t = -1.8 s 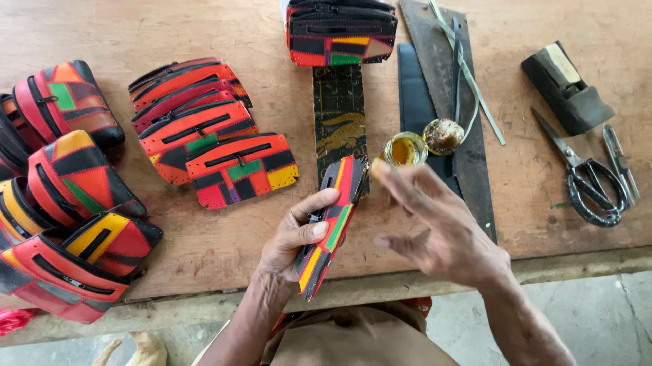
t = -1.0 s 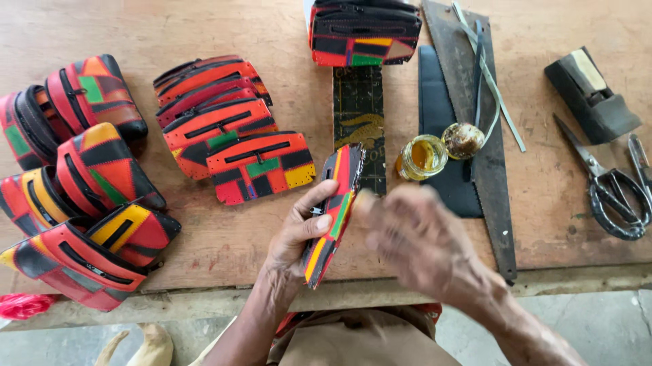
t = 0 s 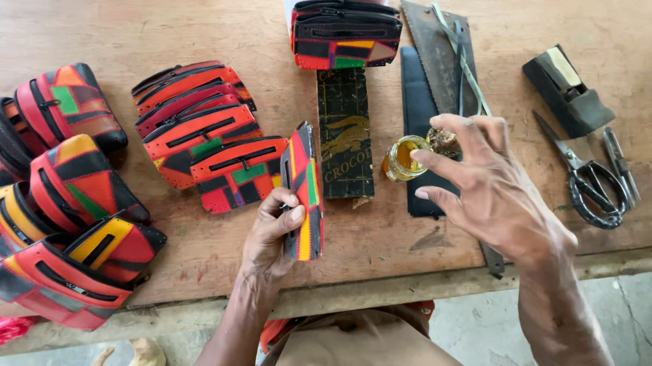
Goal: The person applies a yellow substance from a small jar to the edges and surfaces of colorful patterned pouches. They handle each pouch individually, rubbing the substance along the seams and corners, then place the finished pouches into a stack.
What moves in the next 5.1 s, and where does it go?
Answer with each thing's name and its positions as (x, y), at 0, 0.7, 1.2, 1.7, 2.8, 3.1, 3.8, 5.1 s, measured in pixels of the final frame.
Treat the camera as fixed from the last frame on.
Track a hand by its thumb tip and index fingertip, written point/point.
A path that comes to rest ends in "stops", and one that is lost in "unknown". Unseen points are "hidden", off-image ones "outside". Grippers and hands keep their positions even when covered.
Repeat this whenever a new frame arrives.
patchwork pouch with black zipper band: (304, 191) (313, 197) (313, 192) (312, 185) (317, 219) (314, 226) (312, 220) (261, 208)
left hand: (299, 210)/(294, 199) (308, 224)/(309, 180) (310, 216)/(312, 171) (306, 208)/(309, 164) (316, 250)/(323, 194) (312, 253)/(323, 201) (311, 245)/(320, 192) (299, 225)/(293, 200)
right hand: (426, 201)/(426, 164) (444, 193)/(463, 162) (340, 301)/(315, 238) (359, 258)/(326, 234) (373, 212)/(371, 157) (384, 205)/(367, 169) (386, 209)/(366, 180) (424, 206)/(424, 168)

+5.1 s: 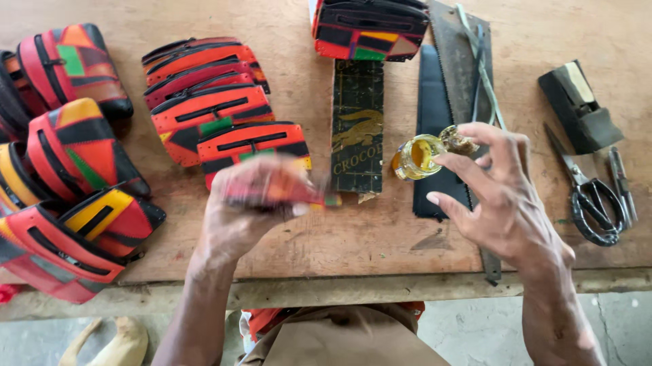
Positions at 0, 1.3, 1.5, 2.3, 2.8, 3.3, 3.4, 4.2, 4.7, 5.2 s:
patchwork pouch with black zipper band: (273, 191) (301, 268) (299, 267) (300, 223) (299, 212) (295, 208) (295, 208) (271, 162) (287, 164) (289, 166)
left hand: (311, 212)/(307, 186) (301, 280)/(306, 264) (302, 273)/(308, 259) (309, 233)/(307, 211) (306, 219)/(306, 198) (303, 213)/(301, 197) (302, 214)/(302, 196) (279, 176)/(273, 148) (307, 195)/(292, 151) (315, 195)/(301, 163)
right hand: (436, 204)/(440, 165) (400, 314)/(363, 233) (372, 294)/(359, 198) (370, 262)/(347, 226) (369, 248)/(356, 216) (365, 262)/(344, 236) (370, 256)/(344, 226) (425, 194)/(432, 165) (378, 247)/(386, 184) (367, 252)/(369, 186)

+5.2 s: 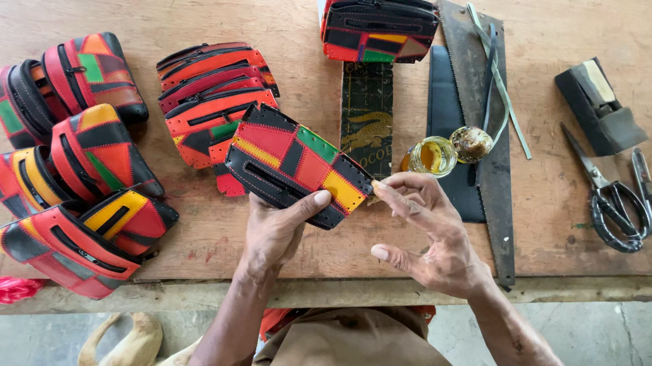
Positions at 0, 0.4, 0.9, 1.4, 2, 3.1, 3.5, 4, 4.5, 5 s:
patchwork pouch with black zipper band: (297, 167) (307, 170) (318, 185) (338, 178) (343, 176) (336, 171) (335, 173) (313, 171) (303, 169) (304, 166)
left hand: (323, 196)/(310, 165) (328, 198)/(314, 165) (314, 199)/(319, 177) (342, 194)/(343, 165) (352, 192)/(353, 164) (347, 184)/(346, 161) (345, 191)/(347, 165) (341, 203)/(324, 149) (334, 200)/(316, 155) (334, 198)/(319, 158)
right hand: (374, 254)/(378, 188) (390, 225)/(405, 188) (421, 199)/(430, 166) (498, 187)/(550, 144) (390, 260)/(406, 180) (396, 219)/(403, 177) (401, 213)/(409, 172) (404, 207)/(411, 167) (403, 216)/(385, 194) (395, 218)/(382, 188)

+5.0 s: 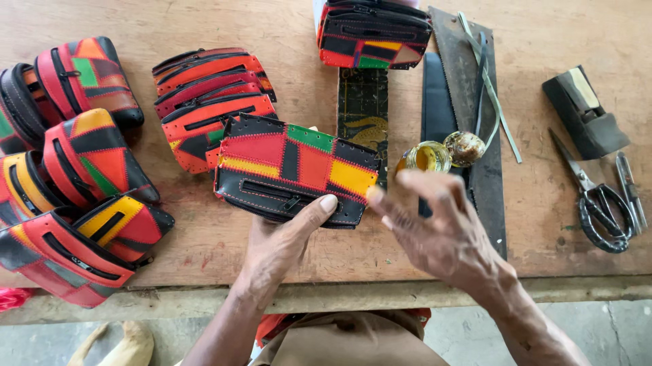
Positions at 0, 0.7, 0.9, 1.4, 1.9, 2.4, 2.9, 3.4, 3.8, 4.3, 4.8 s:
patchwork pouch with black zipper band: (297, 171) (290, 168) (289, 168) (281, 184) (262, 239) (261, 243) (257, 228) (253, 230) (248, 221) (248, 215) (268, 157)
left hand: (328, 203)/(312, 163) (323, 197)/(312, 168) (323, 196)/(311, 167) (287, 196)/(296, 173) (271, 182)/(274, 215) (269, 193)/(273, 220) (271, 176)/(269, 202) (263, 177)/(264, 204) (256, 167)/(259, 194) (255, 164)/(261, 189) (279, 170)/(254, 148)
right hand: (388, 222)/(375, 192) (384, 229)/(369, 203) (378, 239)/(361, 216) (434, 200)/(435, 172) (367, 300)/(368, 222) (361, 298)/(356, 228) (355, 272)/(343, 246) (366, 273)/(347, 259) (368, 270)/(339, 256) (349, 261)/(337, 241) (368, 283)/(353, 264)

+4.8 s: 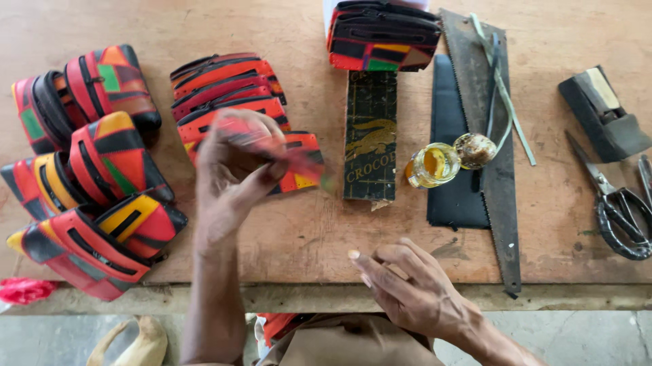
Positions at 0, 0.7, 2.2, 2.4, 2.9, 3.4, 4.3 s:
patchwork pouch with black zipper band: (273, 150) (400, 56) (382, 53) stops
patchwork pouch with orange zipper band: (290, 166) (290, 166) (284, 202) (293, 219) (298, 211) (301, 211) (283, 192)
left hand: (282, 161)/(260, 141) (387, 31)/(397, 20) (319, 211)/(299, 168) (325, 190)/(299, 172) (310, 170)/(286, 174) (314, 173)/(291, 178) (295, 209)/(282, 143)
right hand: (371, 275)/(355, 255) (385, 268)/(372, 240) (380, 254)/(375, 221) (378, 252)/(375, 219) (383, 248)/(378, 218) (387, 247)/(380, 218) (426, 202)/(429, 167)

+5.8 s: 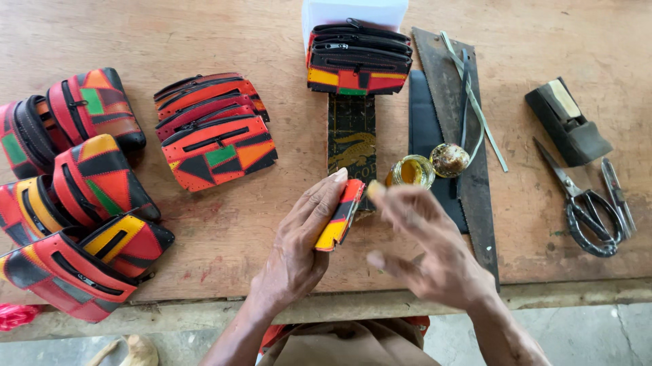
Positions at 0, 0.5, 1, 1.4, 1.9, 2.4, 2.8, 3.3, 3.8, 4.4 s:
patchwork pouch with orange zipper band: (337, 216) (335, 211) (335, 218) (331, 211) (328, 213) (326, 210) (337, 216) (333, 211) (305, 209) (302, 204)
left hand: (322, 227)/(340, 178) (322, 223)/(332, 173) (326, 232)/(336, 177) (322, 223)/(330, 172) (319, 225)/(328, 172) (322, 219)/(325, 171) (326, 227)/(340, 176) (319, 226)/(333, 172) (317, 224)/(341, 180) (313, 220)/(338, 174)
right hand: (366, 266)/(377, 199) (363, 253)/(367, 204) (373, 225)/(370, 181) (360, 255)/(358, 211) (427, 213)/(425, 175) (444, 225)/(444, 195) (377, 269)/(385, 180) (361, 261)/(358, 207) (379, 242)/(374, 198) (378, 248)/(364, 214)

